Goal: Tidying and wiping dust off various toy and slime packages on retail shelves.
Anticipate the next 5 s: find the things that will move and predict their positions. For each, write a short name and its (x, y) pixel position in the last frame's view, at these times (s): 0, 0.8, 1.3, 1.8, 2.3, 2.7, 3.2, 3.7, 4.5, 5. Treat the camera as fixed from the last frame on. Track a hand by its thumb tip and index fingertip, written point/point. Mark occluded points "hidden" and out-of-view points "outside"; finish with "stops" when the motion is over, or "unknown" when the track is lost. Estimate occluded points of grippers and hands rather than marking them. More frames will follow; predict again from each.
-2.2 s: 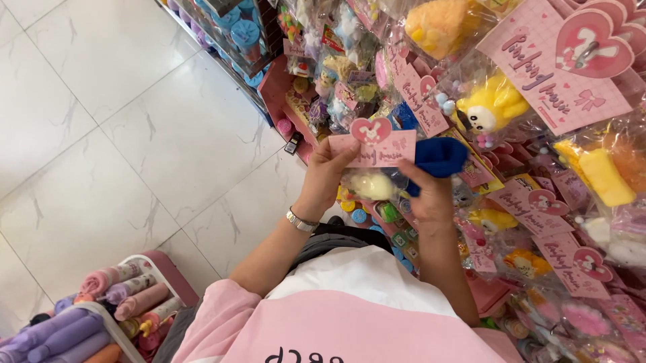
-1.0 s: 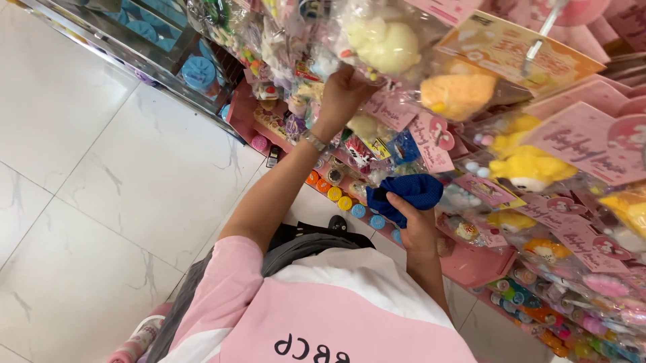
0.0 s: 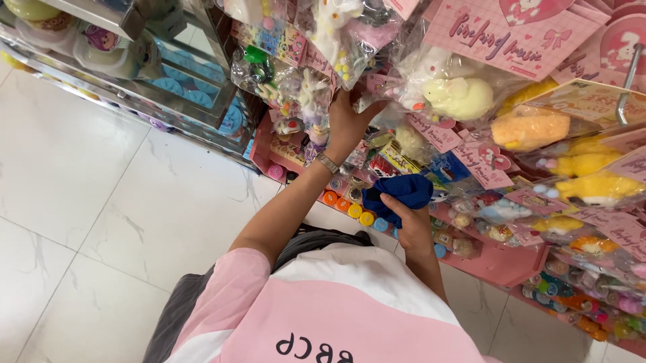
blue cleaning cloth: (398, 194) (433, 187) (378, 188) (403, 192) (402, 201) (404, 203) (396, 196) (383, 195) (375, 193) (383, 163)
bagged blue-white squishy toy with small pink header: (382, 99) (368, 150) (346, 150) (369, 185) (368, 119) (370, 115) (370, 100) stops
bagged green and black toy with colorful header: (258, 61) (258, 61) (258, 61) (258, 61) (258, 61) (258, 61) (258, 61) (258, 61) (274, 66) (303, 142)
left hand: (384, 104)/(362, 89) (362, 140)/(360, 150) (326, 143)/(340, 142) (365, 168)/(364, 162) (361, 95)/(363, 106) (362, 88)/(362, 102) (355, 115)/(341, 99) (249, 57)/(229, 50) (258, 46)/(266, 51) (289, 131)/(303, 128)
right hand: (385, 198)/(387, 187) (425, 181)/(423, 171) (355, 197)/(366, 175) (370, 191)/(385, 167) (395, 204)/(408, 188) (398, 206)/(408, 193) (393, 200)/(402, 185) (379, 198)/(384, 183) (377, 197)/(380, 182) (365, 171)/(379, 148)

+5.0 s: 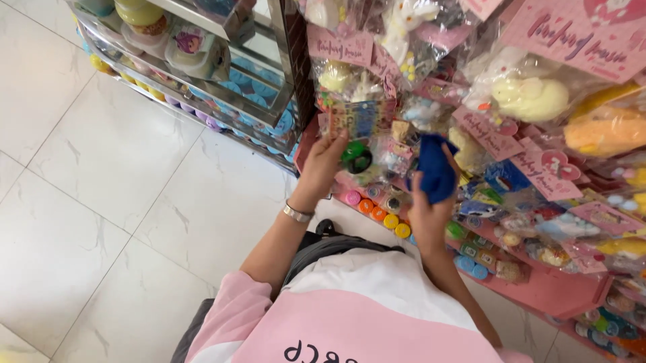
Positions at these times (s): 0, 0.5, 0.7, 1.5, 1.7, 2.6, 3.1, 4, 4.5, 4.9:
blue cleaning cloth: (436, 168) (408, 169) (416, 188) (393, 193) (395, 193) (407, 192) (398, 230) (365, 242) (304, 201) (282, 192)
bagged green and black toy with colorful header: (356, 145) (352, 158) (379, 179) (327, 83) (329, 68) (319, 61) stops
left hand: (344, 134)/(356, 132) (321, 145)/(337, 136) (359, 166)/(363, 167) (317, 61)/(316, 63) (319, 39)/(318, 43) (345, 90)/(319, 71) (378, 244)/(380, 196) (345, 252)/(338, 220) (240, 152)/(204, 133) (235, 70)/(184, 51)
right hand: (417, 175)/(433, 154) (406, 166)/(406, 153) (421, 172)/(405, 157) (391, 197)/(392, 182) (394, 197)/(396, 183) (403, 201)/(407, 180) (410, 237)/(404, 213) (356, 239)/(359, 220) (299, 205)/(295, 186) (278, 191)/(277, 173)

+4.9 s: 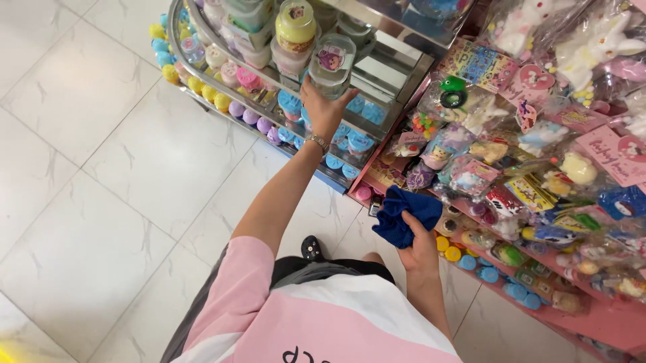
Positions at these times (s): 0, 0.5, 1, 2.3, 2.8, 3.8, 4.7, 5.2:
blue cleaning cloth: (407, 215) (416, 205) (366, 139) (391, 134) (417, 182) (429, 191) (439, 166) (413, 126)
clear slime tub with purple cartoon sticker: (331, 63) (325, 63) (388, 122) (405, 136) (392, 107) (405, 70) stops
octagonal slime tub with red and blue cartoon label: hidden hidden (337, 69) (337, 69) (337, 69) (337, 69) (361, 101) (390, 145)
left hand: (356, 93)/(307, 74) (343, 77)/(308, 67) (368, 168)/(350, 130) (405, 186)/(382, 147) (388, 150)/(359, 127) (354, 126)/(328, 102) (372, 127)/(334, 81) (399, 176)/(383, 125)
right hand: (403, 214)/(399, 195) (420, 200)/(415, 188) (345, 175)/(348, 139) (437, 148)/(410, 135) (433, 176)/(416, 172) (448, 180)/(431, 174) (450, 164)/(444, 156) (397, 135)/(407, 100)

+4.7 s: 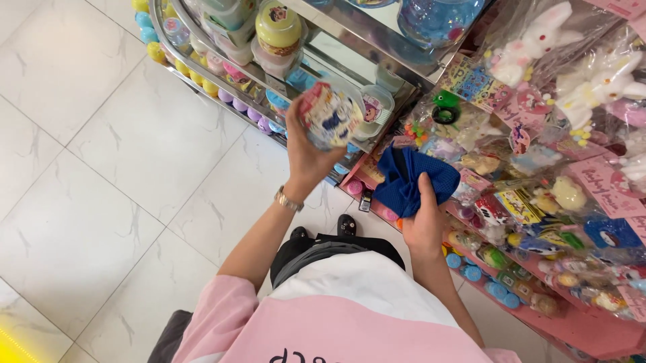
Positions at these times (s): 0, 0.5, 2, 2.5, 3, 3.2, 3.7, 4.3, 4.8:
blue cleaning cloth: (415, 179) (381, 148) (419, 204) (416, 204) (401, 197) (396, 197) (389, 200) (377, 163) (346, 192)
octagonal slime tub with red and blue cartoon label: (330, 115) (355, 172) (365, 107) (371, 102) (361, 107) stops
small yellow slime jar: (279, 28) (279, 28) (279, 28) (279, 28) (279, 28) (262, 31) (257, 48) (338, 193) (298, 172)
left hand: (343, 142)/(299, 94) (368, 200)/(346, 152) (376, 128)/(339, 98) (384, 133)/(338, 95) (295, 52)/(228, 28) (301, 48)/(237, 13) (295, 64)/(245, 30) (354, 212)/(344, 166) (334, 192)/(298, 150)
right hand: (425, 179)/(421, 168) (365, 158)/(375, 120) (438, 191)/(421, 180) (433, 190)/(415, 180) (415, 182)/(395, 175) (411, 183)/(390, 176) (402, 187)/(389, 179) (368, 159)/(362, 150) (353, 170)/(331, 162)

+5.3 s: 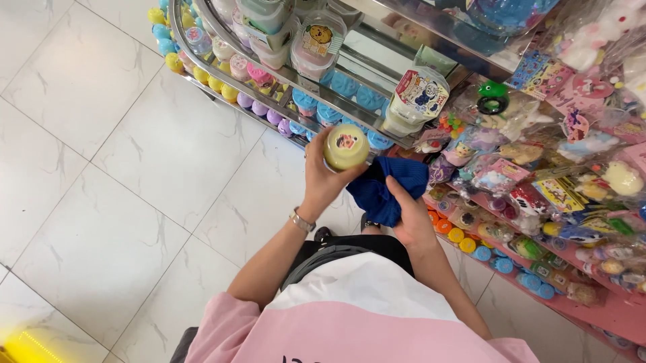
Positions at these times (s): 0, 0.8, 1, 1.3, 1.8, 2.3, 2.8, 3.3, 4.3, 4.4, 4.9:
blue cleaning cloth: (389, 188) (416, 171) (414, 167) (408, 167) (392, 169) (383, 170) (349, 142) (336, 147) (356, 172) (356, 170) (368, 175)
small yellow slime jar: (346, 148) (371, 64) (375, 74) (376, 77) (374, 82) stops
pink slime tub with yellow cartoon sticker: (318, 42) (318, 42) (318, 42) (318, 42) (318, 42) (315, 40) (322, 155) (316, 163) (333, 129) (329, 123) (323, 113)
left hand: (364, 166)/(331, 129) (384, 82)/(358, 50) (383, 94)/(365, 62) (384, 97)/(366, 60) (336, 77)/(279, 59) (329, 59)/(289, 29) (346, 168)/(299, 127) (329, 174)/(298, 136) (346, 155)/(306, 113) (342, 148)/(304, 110) (340, 132)/(301, 103)
right hand: (391, 181)/(391, 170) (415, 170)/(414, 160) (410, 163)/(406, 153) (407, 165)/(404, 156) (392, 166)/(388, 159) (382, 169)/(379, 155) (348, 168)/(347, 133) (336, 172)/(334, 140) (362, 140)/(340, 137) (362, 147)/(347, 147) (366, 170)/(370, 162)

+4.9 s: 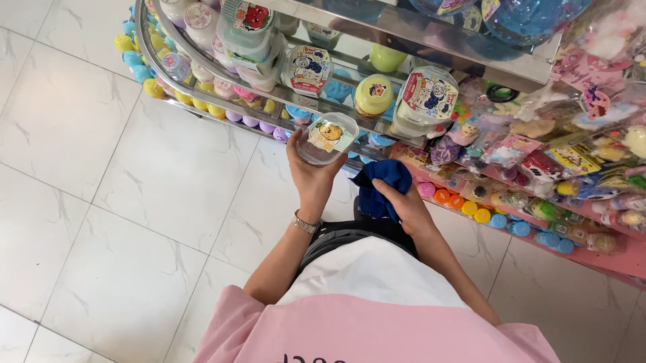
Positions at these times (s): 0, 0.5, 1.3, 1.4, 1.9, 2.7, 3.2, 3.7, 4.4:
blue cleaning cloth: (382, 187) (381, 193) (400, 194) (404, 193) (404, 196) (395, 201) (346, 177) (382, 142) (379, 181)
pink slime tub with yellow cartoon sticker: (327, 139) (326, 113) (447, 95) (446, 82) (438, 89) stops
octagonal slime tub with pink and blue cartoon label: (307, 71) (307, 71) (307, 71) (307, 71) (307, 71) (305, 74) (324, 121) (346, 175) (335, 140)
left hand: (347, 154)/(301, 130) (347, 132)/(298, 105) (435, 120)/(415, 56) (429, 113)/(418, 56) (407, 106)/(393, 52) (321, 84)/(272, 69) (354, 189)/(335, 148) (349, 206)/(330, 146) (348, 166)/(314, 124)
right hand: (379, 183)/(380, 172) (375, 188)/(373, 176) (396, 188)/(391, 181) (400, 188)/(395, 180) (401, 190)/(398, 182) (393, 196)/(389, 188) (339, 201)/(326, 169) (381, 140)/(360, 138) (390, 168)/(377, 162)

